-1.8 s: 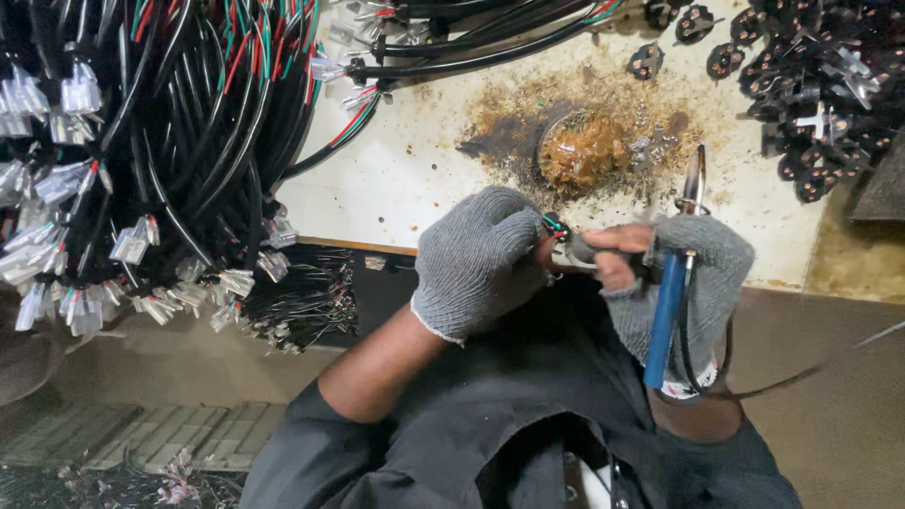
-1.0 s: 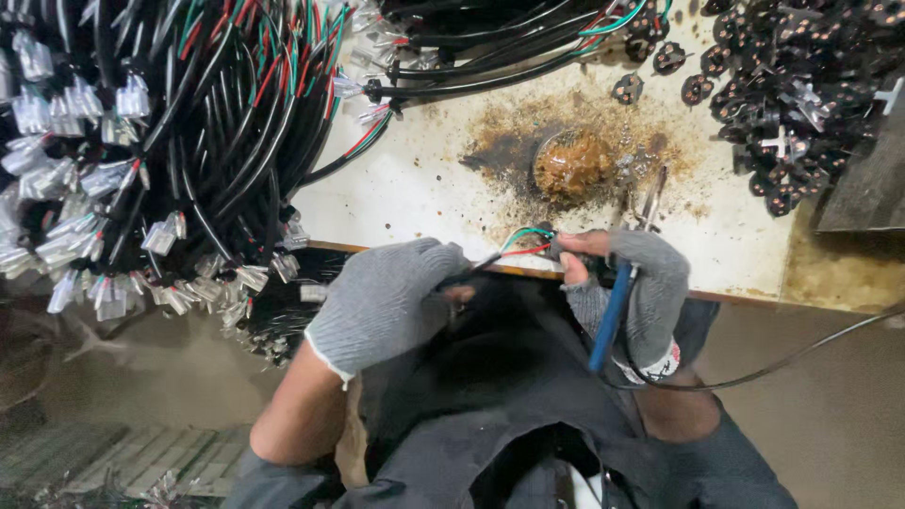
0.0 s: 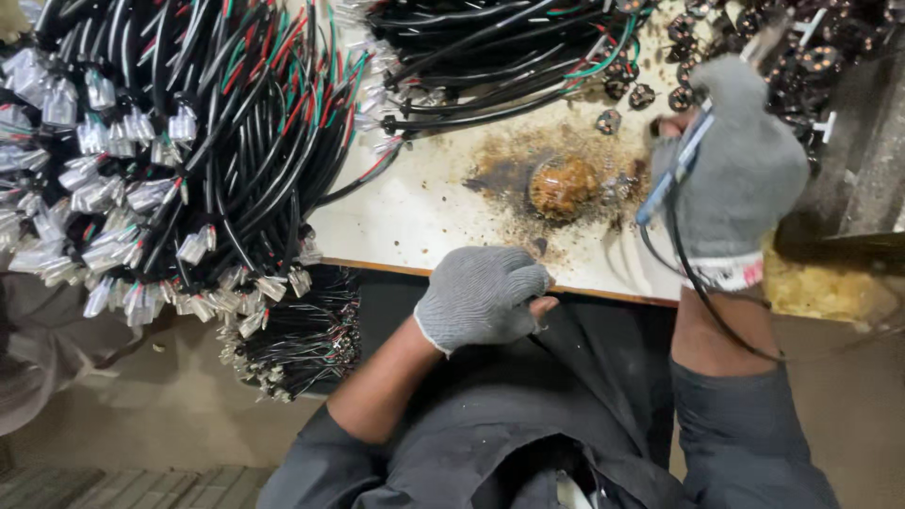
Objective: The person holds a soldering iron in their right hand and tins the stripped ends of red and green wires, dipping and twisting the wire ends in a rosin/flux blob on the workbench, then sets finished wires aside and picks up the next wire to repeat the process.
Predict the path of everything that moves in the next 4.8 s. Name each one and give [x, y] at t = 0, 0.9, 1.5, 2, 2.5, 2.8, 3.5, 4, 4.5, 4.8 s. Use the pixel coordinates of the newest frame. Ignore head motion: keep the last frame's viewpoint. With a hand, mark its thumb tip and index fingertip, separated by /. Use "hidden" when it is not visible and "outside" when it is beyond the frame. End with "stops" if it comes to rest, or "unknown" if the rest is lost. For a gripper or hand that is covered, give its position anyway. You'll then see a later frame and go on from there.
blue-handled soldering iron: [700, 127] [629, 281] [620, 276] [611, 275] [608, 274] [650, 308] [643, 309] [631, 293] stops
black cable with red and green wires: hidden hidden hidden [300, 174] [435, 256] [519, 307] [535, 306] [521, 302] [519, 302] [525, 314]
left hand: [549, 305]/[535, 291] [536, 307]/[550, 274] [536, 298]/[528, 284] [305, 177]/[287, 170] [13, 404]/[7, 375] [516, 315]/[523, 312] [546, 319]/[543, 297] [545, 305]/[535, 294] [527, 309]/[538, 291] [542, 323]/[542, 298]
right hand: [671, 98]/[706, 79] [562, 276]/[595, 259] [558, 270]/[577, 247] [545, 275]/[572, 247] [542, 270]/[573, 254] [566, 304]/[583, 291] [571, 303]/[586, 303] [561, 296]/[580, 284] [562, 305]/[619, 277] [568, 301]/[611, 276]

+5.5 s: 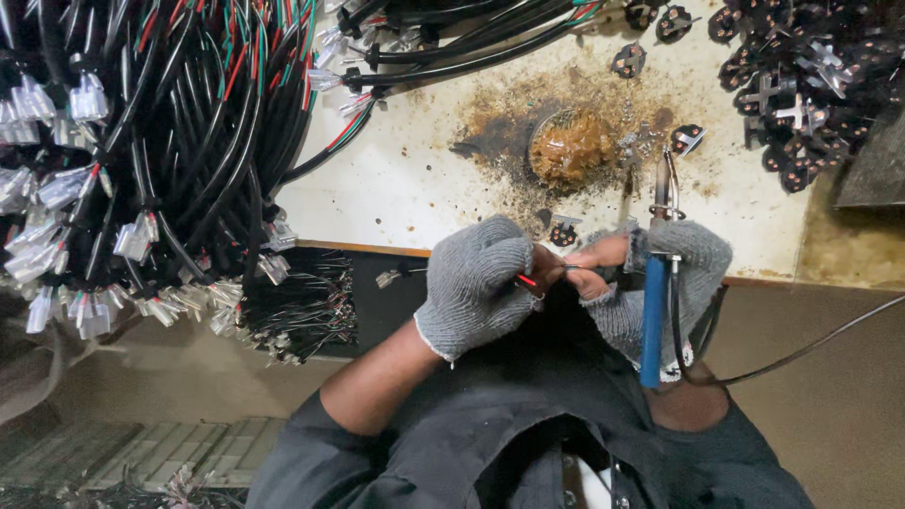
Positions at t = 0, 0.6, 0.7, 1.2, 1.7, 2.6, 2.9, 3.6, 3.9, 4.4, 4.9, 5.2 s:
blue-handled soldering iron: [656, 269] [652, 280] [656, 259] [633, 245] [624, 253] [632, 323] [617, 332] [634, 323] [638, 328] [624, 336] [624, 332] [664, 286]
black cable with red and green wires: [520, 279] [507, 291] [469, 213] [487, 163] [484, 208] [530, 245] [535, 247] [538, 243] [538, 244] stops
left hand: [552, 281]/[538, 272] [547, 282]/[532, 275] [513, 211]/[494, 212] [529, 167]/[500, 160] [522, 195]/[495, 198] [544, 264]/[533, 228] [544, 265]/[535, 236] [550, 262]/[539, 231] [548, 262]/[539, 229] [559, 267]/[541, 236] [562, 265]/[542, 234] [551, 269]/[537, 236]
right hand: [564, 270]/[584, 265] [572, 269]/[640, 244] [571, 249]/[609, 246] [557, 242]/[607, 229] [552, 243]/[582, 231] [589, 306]/[597, 282] [583, 314]/[582, 299] [598, 303]/[602, 280] [602, 309]/[606, 284] [598, 313]/[588, 292] [586, 309]/[592, 292] [620, 274]/[649, 260]

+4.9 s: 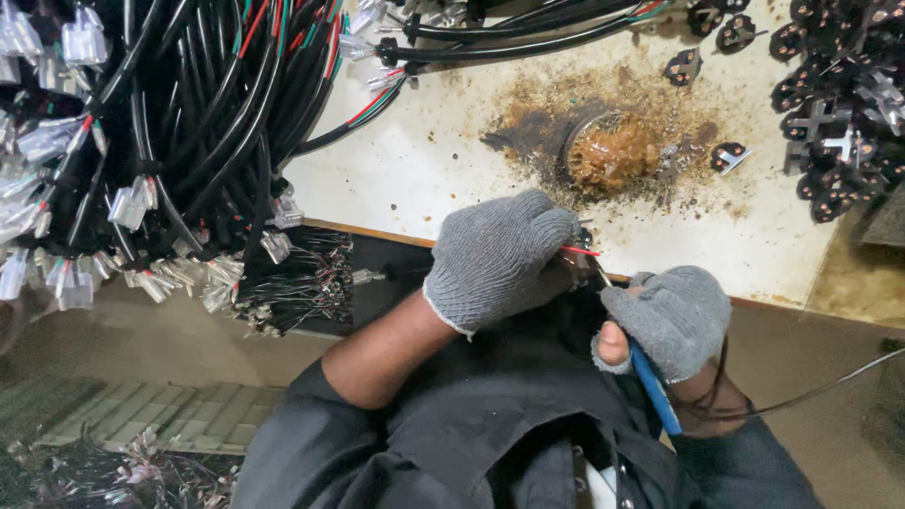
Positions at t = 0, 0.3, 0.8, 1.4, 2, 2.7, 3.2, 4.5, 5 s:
blue-handled soldering iron: [633, 345] [681, 304] [664, 272] [660, 270] [671, 282] [662, 302] [724, 256] [692, 286] [643, 273]
black cable with red and green wires: [561, 250] [564, 250] [563, 252] [565, 246] [549, 271] [536, 272] [518, 155] [541, 284] [553, 243]
round black switch with copper contacts: [583, 238] [584, 237] [583, 235] [583, 232] [581, 233] [543, 209] [542, 82] [607, 255] [583, 235]
left hand: [580, 272]/[564, 238] [567, 274]/[558, 239] [572, 274]/[560, 240] [573, 262]/[567, 234] [547, 288]/[548, 266] [546, 302]/[554, 281] [556, 162]/[535, 152] [583, 326]/[563, 309] [559, 265]/[550, 253]
right hand: [597, 318]/[606, 301] [638, 287]/[668, 275] [598, 267]/[663, 246] [565, 264]/[586, 258] [584, 278]/[606, 265] [571, 295]/[643, 279] [635, 232]/[723, 222] [585, 264]/[618, 234] [583, 247]/[595, 218]

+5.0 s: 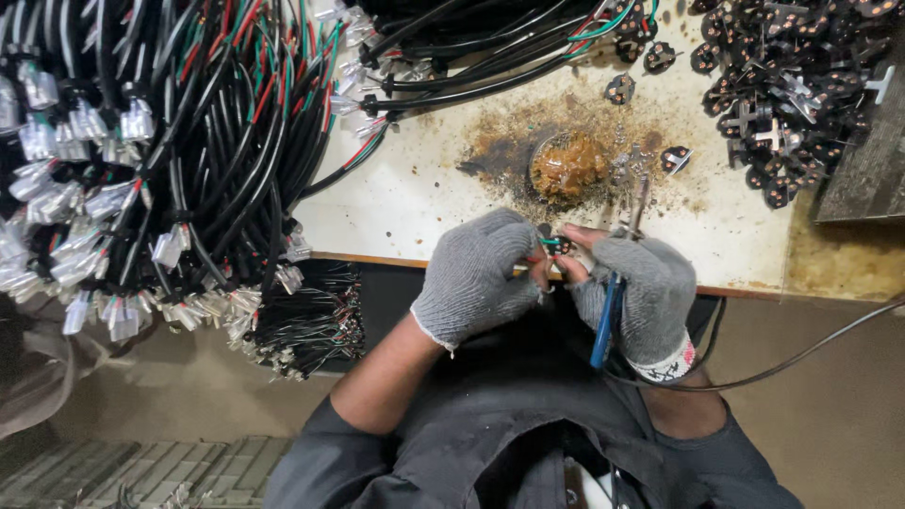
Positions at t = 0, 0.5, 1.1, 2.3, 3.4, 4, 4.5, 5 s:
blue-handled soldering iron: [619, 273] [617, 275] [615, 284] [614, 344] [638, 316] [628, 275] [623, 268] [736, 246]
black cable with red and green wires: [534, 254] [541, 248] [545, 248] [543, 252] [546, 247] [548, 249] [474, 277] hidden
left hand: [543, 274]/[532, 263] [544, 271]/[532, 257] [549, 261]/[537, 247] [545, 278]/[534, 251] [549, 261]/[536, 250] [547, 273]/[532, 256] [463, 299]/[463, 273] [586, 82]/outside
right hand: [562, 256]/[569, 228] [561, 265]/[575, 251] [573, 265]/[583, 258] [583, 325]/[582, 307] [596, 314]/[606, 282] [570, 266]/[573, 251] [568, 267]/[574, 252] [648, 226]/[725, 217]

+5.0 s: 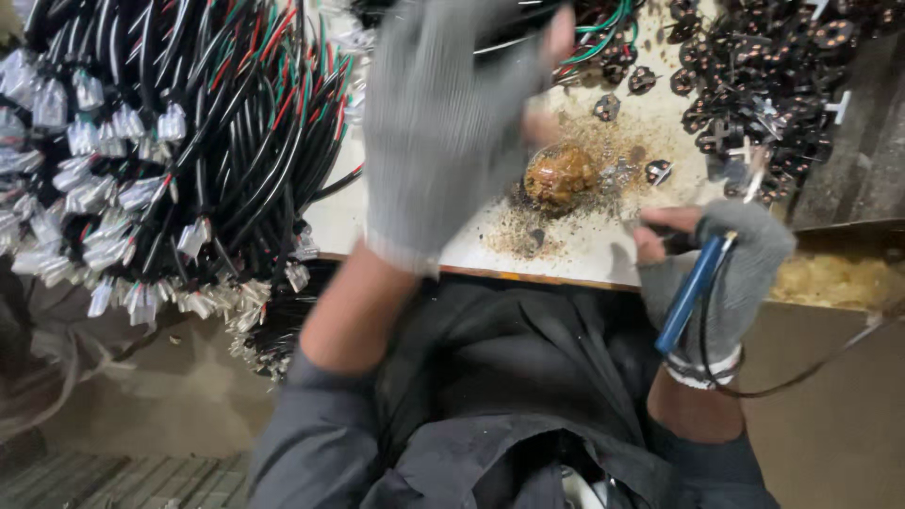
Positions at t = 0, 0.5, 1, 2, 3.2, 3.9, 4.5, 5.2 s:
blue-handled soldering iron: [713, 252] [722, 201] [632, 279] [659, 256] [618, 261] [617, 261] [666, 294] [649, 291]
black cable with red and green wires: hidden hidden hidden hidden [284, 168] [195, 118] [513, 303] [525, 280]
round black switch with copper contacts: [658, 171] [599, 229] [548, 279] [550, 247] stops
left hand: [569, 97]/[564, 9] [544, 301]/[549, 266] [535, 294]/[544, 276] [538, 275]/[549, 256] [282, 181]/[258, 186] [183, 174]/[171, 173] [504, 310]/[501, 315] [544, 281]/[543, 267]
right hand: [634, 234]/[702, 225] [657, 187]/[718, 172] [560, 288]/[583, 279] [587, 248]/[652, 231] [558, 250]/[575, 246] [559, 252]/[578, 247] [585, 289]/[598, 270] [567, 282]/[599, 279]

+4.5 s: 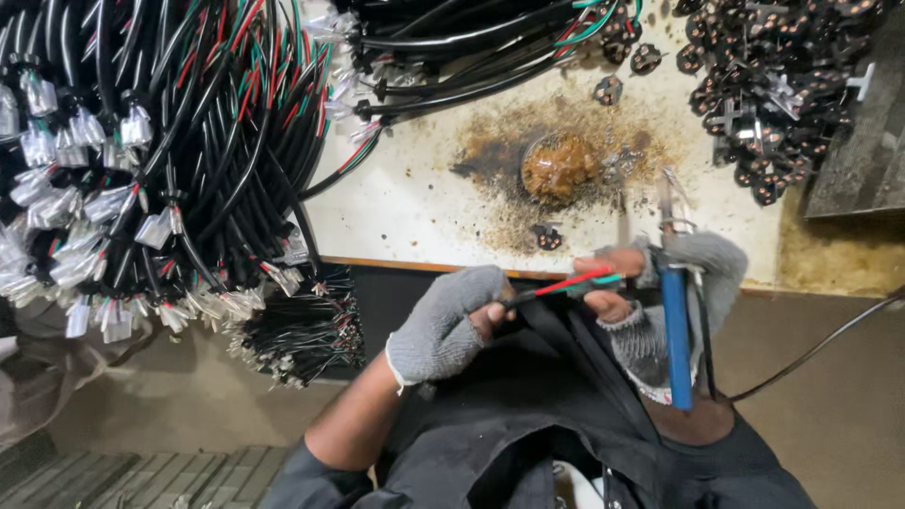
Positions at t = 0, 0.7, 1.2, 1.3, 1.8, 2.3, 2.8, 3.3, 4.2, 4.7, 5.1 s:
blue-handled soldering iron: [673, 287] [655, 285] [653, 284] [654, 286] [658, 295] [664, 302] [661, 279] [659, 274] [621, 264] [607, 261] [622, 303]
black cable with red and green wires: [512, 301] [524, 276] [533, 280] [525, 284] [544, 286] [533, 289] [536, 280] [539, 281] [486, 204] [490, 251] [515, 259]
left hand: [503, 309]/[500, 313] [545, 277]/[543, 262] [550, 278]/[539, 283] [550, 281]/[539, 288] [552, 291]/[542, 284] [557, 302]/[552, 283] [557, 289]/[549, 277] [558, 296]/[551, 278] [522, 211]/[502, 196] [514, 256]/[501, 245] [528, 271]/[522, 256]
right hand: [588, 284]/[600, 263] [568, 276]/[602, 273] [561, 293]/[578, 274] [561, 289]/[577, 276] [573, 296]/[578, 283] [576, 295]/[585, 291] [570, 284]/[589, 269] [574, 288]/[593, 277] [568, 254]/[578, 244] [550, 257]/[570, 241] [572, 313]/[592, 268]

